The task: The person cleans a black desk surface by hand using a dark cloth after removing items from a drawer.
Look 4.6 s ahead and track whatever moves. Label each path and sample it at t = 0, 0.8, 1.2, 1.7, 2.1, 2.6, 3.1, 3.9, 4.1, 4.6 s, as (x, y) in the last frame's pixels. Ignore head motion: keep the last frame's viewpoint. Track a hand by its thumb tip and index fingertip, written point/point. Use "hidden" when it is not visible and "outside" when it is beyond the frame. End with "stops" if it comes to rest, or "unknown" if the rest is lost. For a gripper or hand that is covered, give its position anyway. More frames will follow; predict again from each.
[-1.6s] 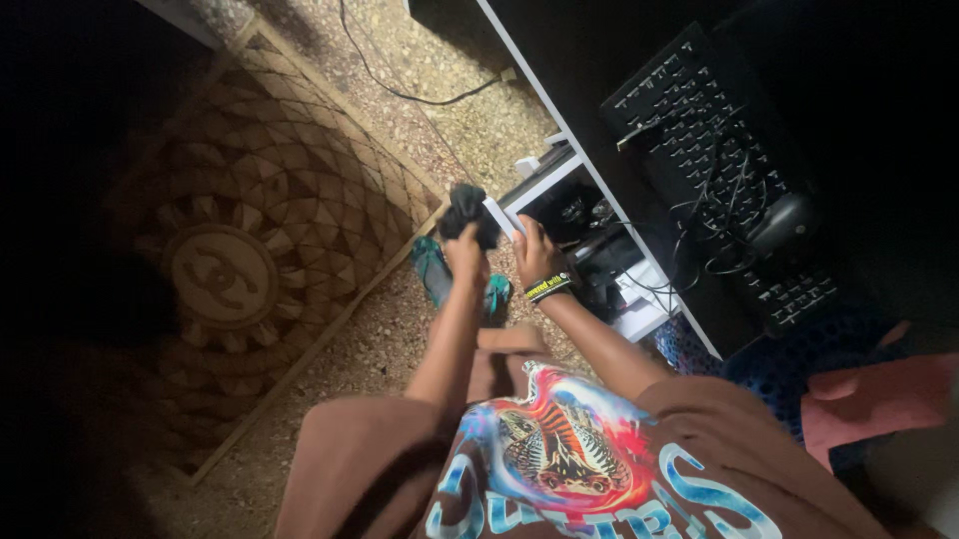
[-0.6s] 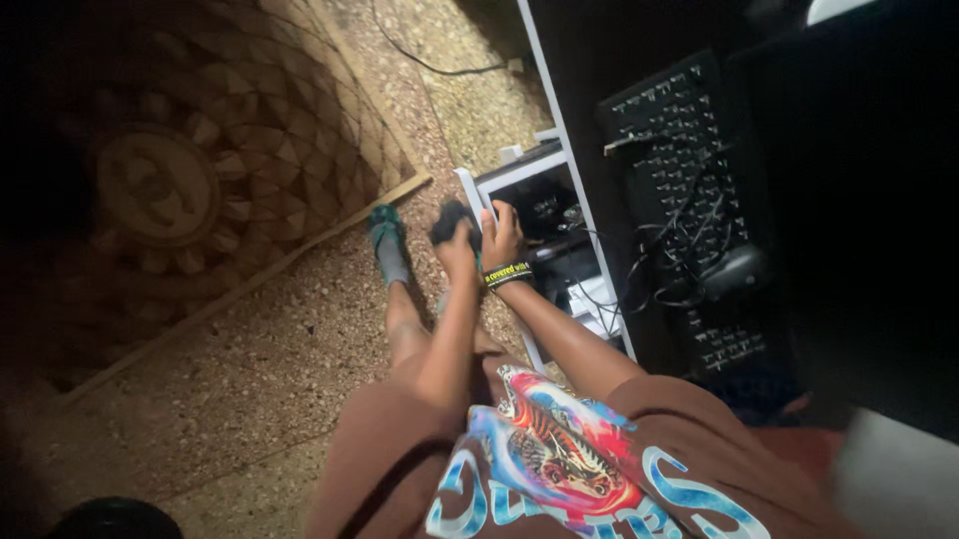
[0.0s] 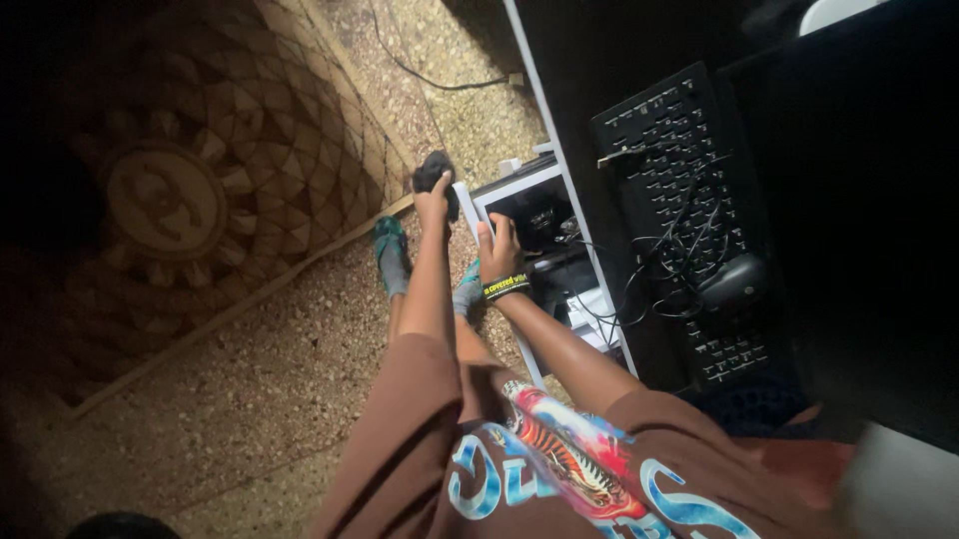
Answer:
dark cleaning cloth: (435, 177) (436, 199) (451, 237) (446, 152) (456, 266) (436, 199) (452, 239) (446, 249) (454, 282) (493, 327)
left hand: (450, 170)/(440, 163) (461, 199)/(425, 176) (469, 236)/(454, 226) (451, 160)/(436, 131) (473, 262)/(463, 250) (441, 181)/(437, 176) (468, 235)/(457, 228) (456, 233)/(446, 236) (468, 270)/(461, 267) (475, 304)/(505, 293)
right hand: (484, 222)/(492, 215) (491, 219)/(490, 212) (492, 218)/(491, 209) (491, 224)/(490, 214) (486, 216)/(486, 208) (489, 215)/(490, 209) (486, 216)/(487, 211) (481, 222)/(482, 216) (480, 240)/(481, 231) (534, 312)/(508, 283)

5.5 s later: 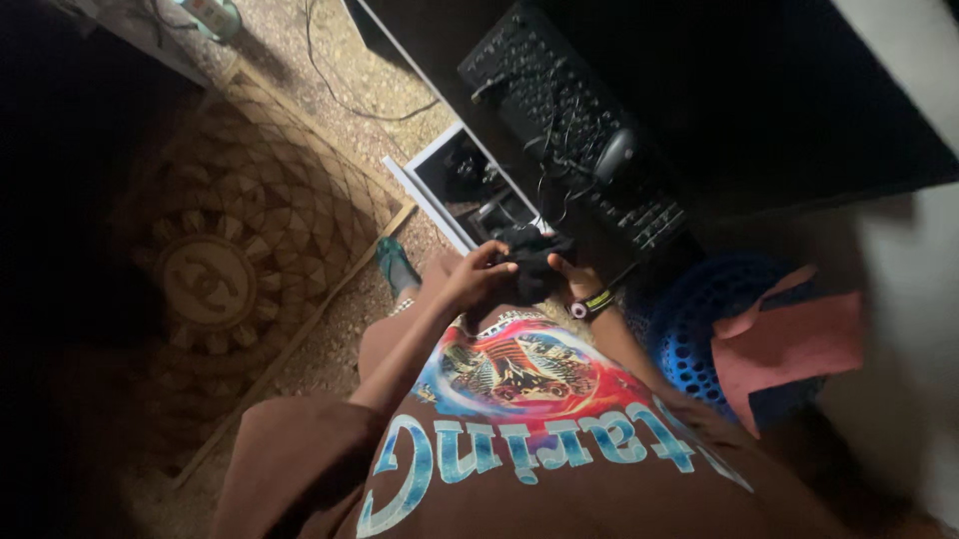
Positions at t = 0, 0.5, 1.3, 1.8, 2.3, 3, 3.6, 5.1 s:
dark cleaning cloth: (529, 264) (502, 261) (499, 250) (467, 198) (457, 193) (472, 220) (505, 260) (479, 228)
left hand: (512, 267)/(509, 255) (490, 276)/(487, 250) (459, 264)/(461, 225) (457, 267)/(463, 220) (456, 278)/(463, 226) (462, 255)/(461, 231) (451, 263)/(457, 242) (448, 277)/(450, 224)
right hand: (553, 258)/(543, 243) (508, 274)/(514, 251) (502, 264)/(500, 237) (463, 215)/(463, 177) (460, 204)/(459, 175) (474, 233)/(473, 208) (503, 274)/(498, 244) (473, 244)/(474, 212)

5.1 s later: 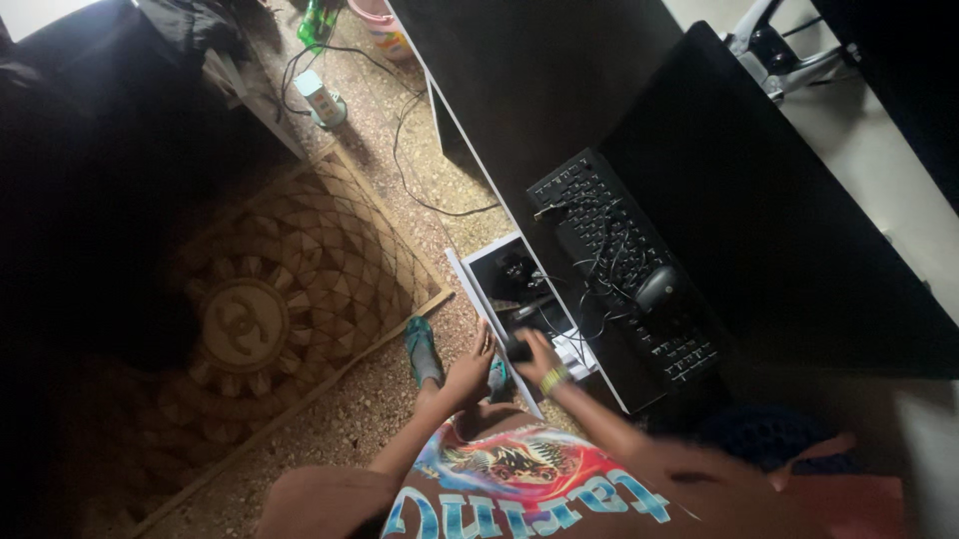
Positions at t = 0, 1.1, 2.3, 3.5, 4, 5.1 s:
dark cleaning cloth: (518, 349) (518, 358) (490, 309) (532, 370) (496, 296) (513, 341)
left hand: (479, 389)/(492, 339) (487, 379)/(494, 332) (481, 388)/(488, 345) (473, 374)/(481, 377) stops
right hand: (510, 362)/(516, 332) (515, 365)/(515, 343) (493, 318)/(491, 297) (533, 381)/(528, 353) (497, 304)/(494, 281) (519, 352)/(512, 331)

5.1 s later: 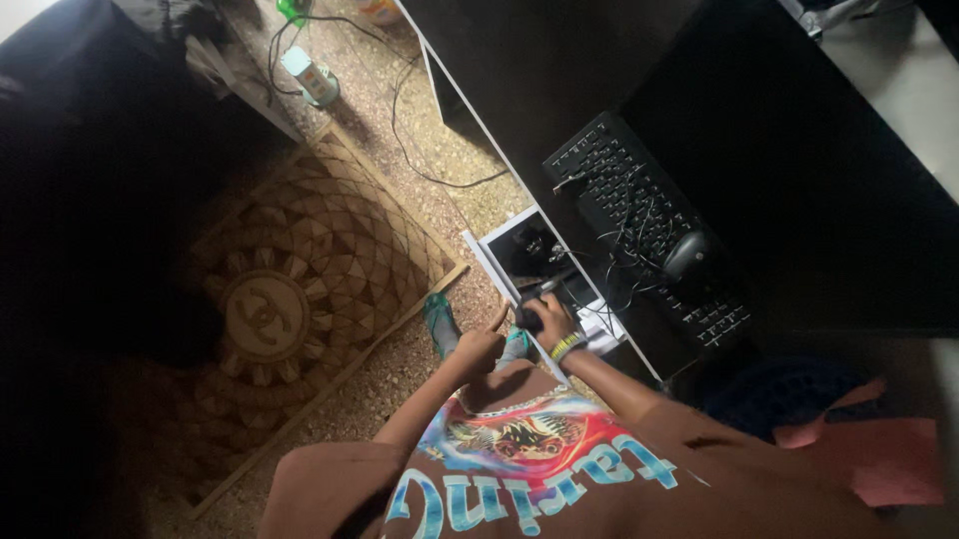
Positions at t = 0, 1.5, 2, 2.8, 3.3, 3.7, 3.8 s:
dark cleaning cloth: (529, 317) (498, 286) (517, 358) (591, 347) (549, 340) (546, 351) (546, 350)
left hand: (492, 355)/(494, 353) (483, 355)/(475, 321) (498, 366)/(504, 330) (501, 379)/(510, 373) (523, 366)/(536, 355) (523, 375)/(529, 361) (525, 370)/(525, 364)
right hand: (536, 328)/(526, 307) (499, 309)/(488, 302) (519, 366)/(509, 358) (586, 353)/(594, 339) (555, 354)/(555, 333) (554, 358)/(553, 339) (555, 362)/(550, 335)

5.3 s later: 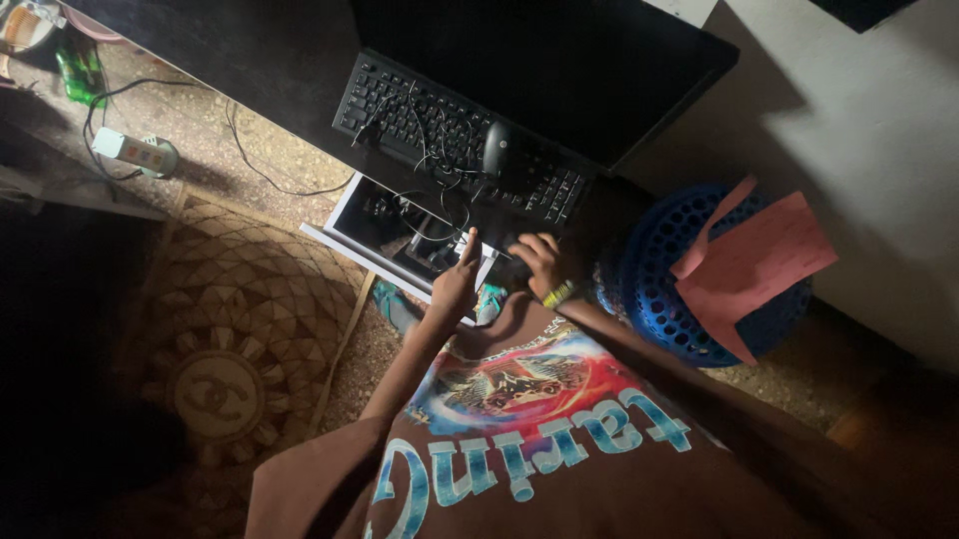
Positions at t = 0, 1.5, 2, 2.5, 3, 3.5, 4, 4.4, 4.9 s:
dark cleaning cloth: (517, 258) (489, 247) (498, 268) (500, 261) (477, 246) (476, 253) (481, 251) (477, 246) (459, 287)
left hand: (468, 278)/(480, 259) (460, 283)/(472, 244) (461, 292)/(461, 234) (457, 290)/(461, 235) (459, 278)/(468, 256) (457, 303)/(457, 246) (461, 271)/(461, 244) (464, 269)/(456, 239) (409, 299)/(404, 279)
right hand: (539, 269)/(515, 251) (503, 243)/(483, 233) (512, 268)/(492, 256) (516, 263)/(497, 252) (492, 243)/(473, 233) (490, 253)/(470, 242) (497, 250)/(478, 241) (492, 246)/(473, 233) (460, 267)/(463, 258)

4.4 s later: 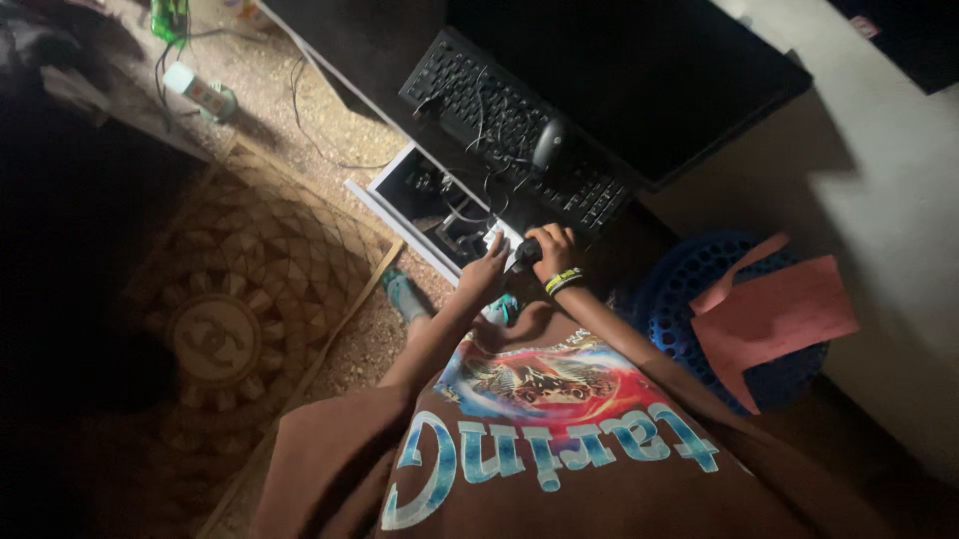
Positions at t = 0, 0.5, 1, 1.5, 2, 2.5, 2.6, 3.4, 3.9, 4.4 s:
dark cleaning cloth: (529, 252) (503, 286) (388, 271) (353, 298) (385, 232) (482, 65) (462, 67) (442, 80) (513, 98) (476, 84)
left hand: (510, 272)/(508, 242) (456, 285)/(455, 266) (352, 279)/(357, 263) (315, 283)/(332, 277) (311, 237)/(318, 229) (369, 143)/(373, 137) (373, 143)/(377, 139) (312, 116)/(321, 111) (339, 140)/(343, 95) (347, 138)/(333, 76)
right hand: (543, 254)/(529, 238) (510, 267)/(513, 260) (412, 253)/(412, 249) (372, 284)/(366, 256) (415, 217)/(397, 206) (461, 76)/(514, 49) (432, 84)/(485, 56) (436, 89)/(449, 67) (493, 114)/(510, 94) (479, 101)/(471, 92)

